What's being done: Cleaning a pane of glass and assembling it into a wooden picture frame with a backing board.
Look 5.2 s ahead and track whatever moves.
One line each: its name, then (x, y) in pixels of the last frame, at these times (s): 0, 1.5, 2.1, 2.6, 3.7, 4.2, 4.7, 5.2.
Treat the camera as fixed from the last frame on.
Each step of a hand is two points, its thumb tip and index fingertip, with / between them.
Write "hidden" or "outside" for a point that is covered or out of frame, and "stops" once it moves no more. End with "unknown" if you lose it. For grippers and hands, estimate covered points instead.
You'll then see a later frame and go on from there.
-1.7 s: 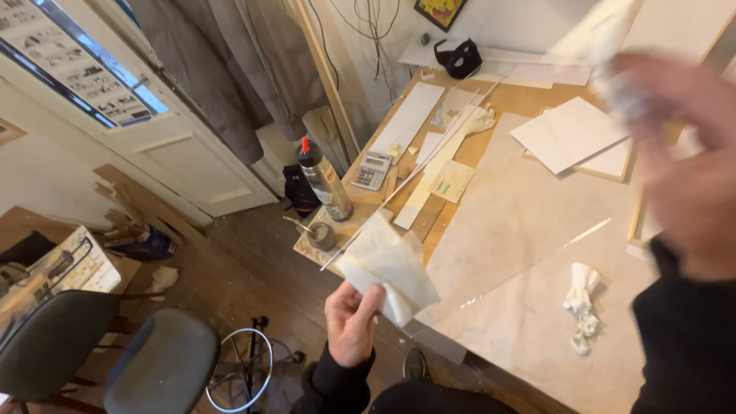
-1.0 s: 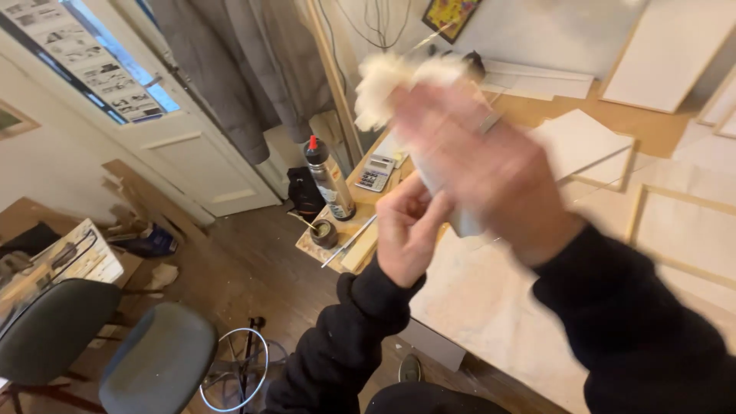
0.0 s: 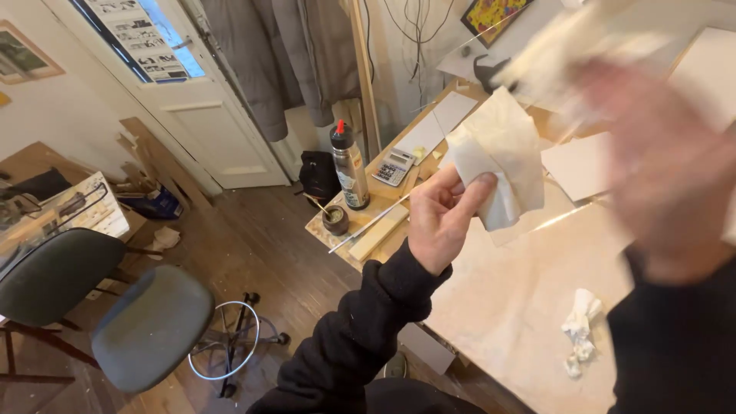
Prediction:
clear glass pane: (541, 124) (421, 45) (457, 48) (483, 69) (558, 131) (540, 153) (540, 178) (515, 172)
folded white paper towel: (498, 156) (398, 93) (403, 146) (412, 161) (439, 199) (429, 208) (417, 231) (411, 241)
crumpled white paper wad: (558, 60) (454, 287) outside outside outside (723, 59) outside outside
left hand: (486, 185)/(491, 166) (380, 135)/(372, 108) (391, 179)/(388, 157) (398, 196)/(405, 180) (415, 219)/(427, 204) (406, 229)/(418, 214) (397, 246)/(410, 232) (392, 255)/(403, 243)
right hand: (607, 114)/(590, 87) (472, 299)/(446, 286) (475, 198)/(457, 191) (477, 167)/(442, 152) (681, 111)/(677, 101) (735, 98)/outside unknown

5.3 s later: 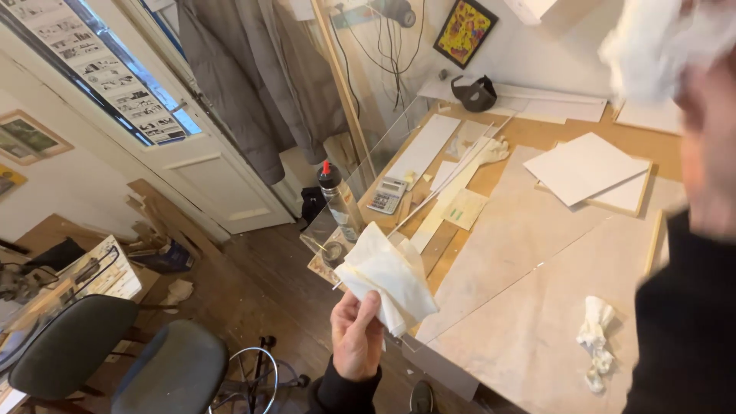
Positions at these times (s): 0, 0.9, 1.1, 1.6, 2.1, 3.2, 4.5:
clear glass pane: (477, 195) (422, 303) (421, 340) (427, 333) (425, 343) (452, 308) (428, 314)
folded white paper towel: (386, 276) (366, 326) (373, 347) (379, 343) (377, 347) (407, 293) (396, 310)
crumpled white paper wad: (653, 48) (455, 275) (450, 327) (461, 330) (458, 309) outside (457, 297)
left hand: (373, 295)/(382, 281) (357, 340)/(363, 334) (367, 352)/(368, 350) (374, 346)/(374, 342) (373, 350)/(373, 347) (384, 296)/(402, 285) (383, 320)/(395, 317)
right hand: (681, 73)/(686, 55) (470, 299)/(454, 285) (461, 346)/(448, 331) (466, 344)/(457, 332) (460, 327)/(457, 316) outside/(551, 411) (461, 316)/(455, 306)

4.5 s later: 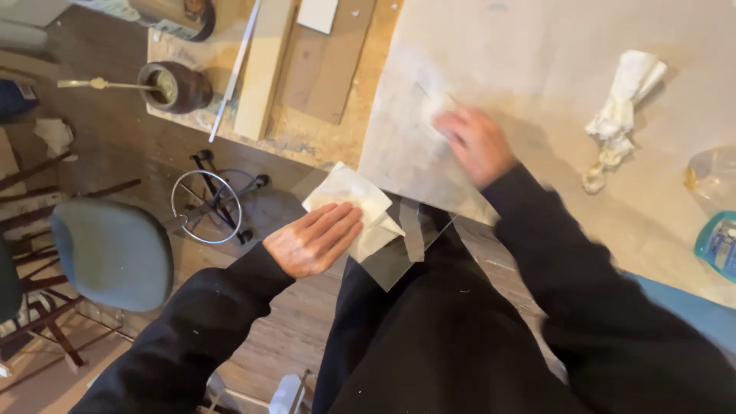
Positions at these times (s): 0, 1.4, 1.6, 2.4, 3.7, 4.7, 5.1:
clear glass pane: (405, 190) outside outside outside (312, 26) (296, 22) outside
folded white paper towel: (354, 207) (148, 314) (133, 360) (216, 374) (257, 204) (244, 87) (255, 43)
crumpled white paper wad: (438, 113) hidden hidden hidden hidden hidden outside
left hand: (343, 234)/(358, 218) (183, 360)/(166, 327) (170, 400)/(152, 372) outside/(242, 370) (241, 248)/(237, 210) (231, 113)/(234, 90) (239, 73)/(245, 49)

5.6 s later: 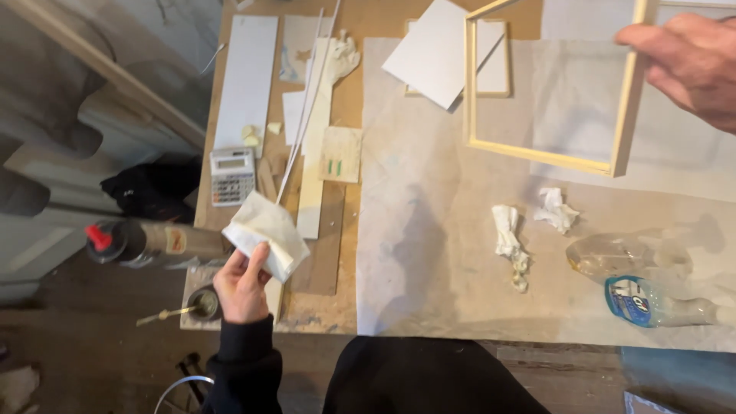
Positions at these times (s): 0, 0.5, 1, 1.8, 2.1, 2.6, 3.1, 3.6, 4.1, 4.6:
clear glass pane: (293, 201) (328, 203) (382, 201) (386, 198) (387, 197) (396, 190) (440, 176) (496, 184) (492, 195) (496, 176)
folded white paper towel: (267, 233) (280, 224) (356, 206) (367, 197) (372, 192) (400, 178) (453, 176) (387, 224) (433, 216) (408, 114)
light wooden picture frame: (552, 83) (464, 189) (488, 194) (492, 161) (489, 148) (483, 127) (506, 84) (533, 95) (512, 95) outside
left hand: (261, 252)/(262, 242) (275, 226)/(274, 213) (340, 208)/(339, 199) (357, 200)/(353, 195) (361, 199)/(356, 194) (389, 190)/(377, 193) (444, 193)/(428, 200) (374, 223)/(377, 227) (430, 216)/(424, 216) (386, 131)/(375, 124)
right hand: (653, 66)/(620, 36) (520, 166)/(513, 143) (512, 181)/(506, 160) (503, 179)/(497, 159) (504, 180)/(497, 160) (488, 171)/(483, 152) (489, 170)/(477, 147) (547, 182)/(559, 150) (553, 178)/(558, 155) (547, 173)/(554, 148)

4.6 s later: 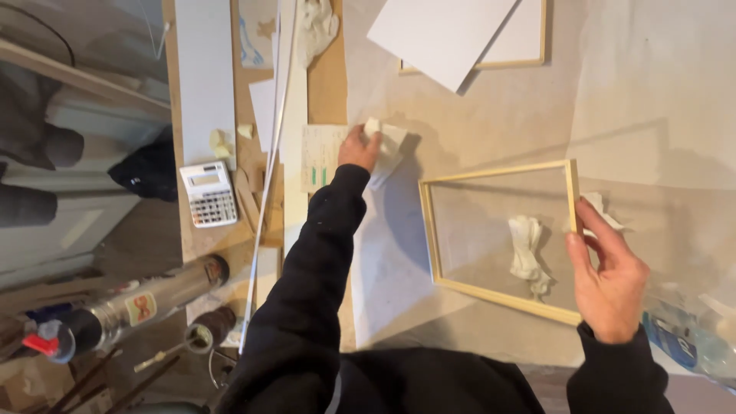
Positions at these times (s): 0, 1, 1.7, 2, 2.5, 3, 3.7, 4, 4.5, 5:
clear glass pane: (499, 237) (497, 249) (508, 246) (500, 254) (500, 255) (501, 257) (495, 260) (516, 266) (488, 253) hidden
folded white paper towel: (385, 144) (397, 160) stops
light wooden picture frame: (499, 237) (506, 248) (514, 267) (510, 291) (509, 298) (510, 302) (504, 312) (506, 321) (485, 290) (472, 280)
white backing board: (443, 32) (422, 15) (377, 252) (388, 283) (392, 280) (402, 284) (426, 272) (474, 263) (479, 264) (469, 261)
left hand: (373, 132)/(361, 121) (364, 41)/(356, 43) (322, 222)/(318, 209) (346, 255)/(341, 242) (352, 249)/(345, 234) (371, 255)/(363, 239) (428, 245)/(417, 218) (441, 246)/(449, 230) (472, 193)/(493, 153) (478, 177)/(495, 158)
right hand: (568, 241)/(582, 205) (557, 253)/(568, 221) (563, 252)/(572, 209) (555, 259)/(566, 219) (555, 260)/(562, 220) (554, 262)/(561, 221) (545, 262)/(553, 223) (557, 264)/(547, 229) (511, 286)/(534, 242) (502, 302)/(527, 267)

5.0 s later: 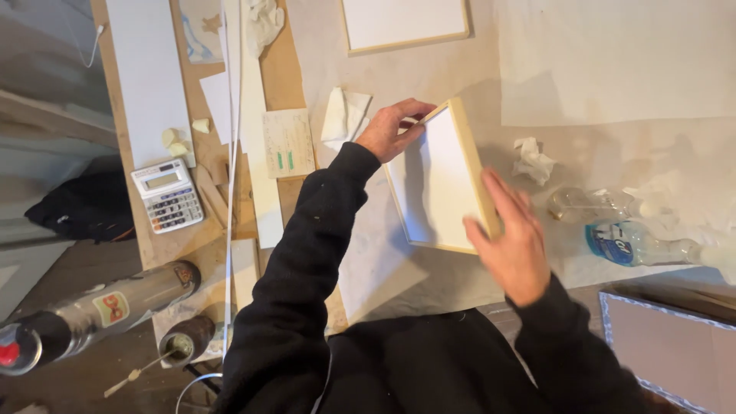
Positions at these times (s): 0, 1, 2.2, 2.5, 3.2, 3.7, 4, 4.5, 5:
light wooden picture frame: (443, 182) outside outside outside outside stops
white backing board: (435, 186) outside outside outside outside stops
light wooden picture frame: (405, 22) (405, 22) (405, 22) (405, 22) (396, 32) (412, 34) outside outside outside
white backing board: (405, 20) (405, 20) (405, 20) (405, 20) (396, 30) (416, 35) outside (520, 5) outside
left hand: (425, 127)/(435, 107) outside outside outside (333, 55)/(323, 39) (379, 28)/(363, 3) outside outside outside
right hand: (470, 215)/(484, 172) outside unknown

